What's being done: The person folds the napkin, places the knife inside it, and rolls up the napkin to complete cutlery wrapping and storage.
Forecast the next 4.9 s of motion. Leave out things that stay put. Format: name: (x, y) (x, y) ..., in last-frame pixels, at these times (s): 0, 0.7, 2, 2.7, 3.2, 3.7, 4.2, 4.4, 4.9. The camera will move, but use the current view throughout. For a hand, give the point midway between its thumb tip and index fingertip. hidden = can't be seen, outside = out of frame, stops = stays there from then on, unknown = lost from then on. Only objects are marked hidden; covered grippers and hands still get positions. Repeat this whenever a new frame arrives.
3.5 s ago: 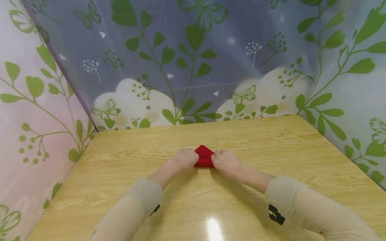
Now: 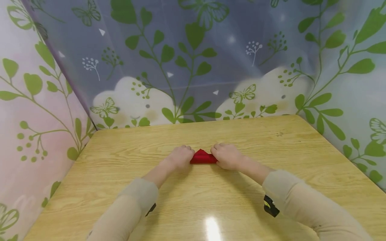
left hand: (190, 158) (192, 157) (189, 155) (189, 151) (187, 154) (186, 154) (186, 155) (186, 156) (180, 156)

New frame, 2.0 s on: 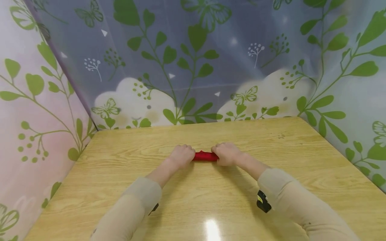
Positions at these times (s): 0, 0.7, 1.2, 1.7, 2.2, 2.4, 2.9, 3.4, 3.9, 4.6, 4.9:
left hand: (190, 156) (190, 153) (188, 155) (188, 155) (187, 156) (187, 157) (181, 158) (184, 159) (183, 161) (183, 156) (183, 154)

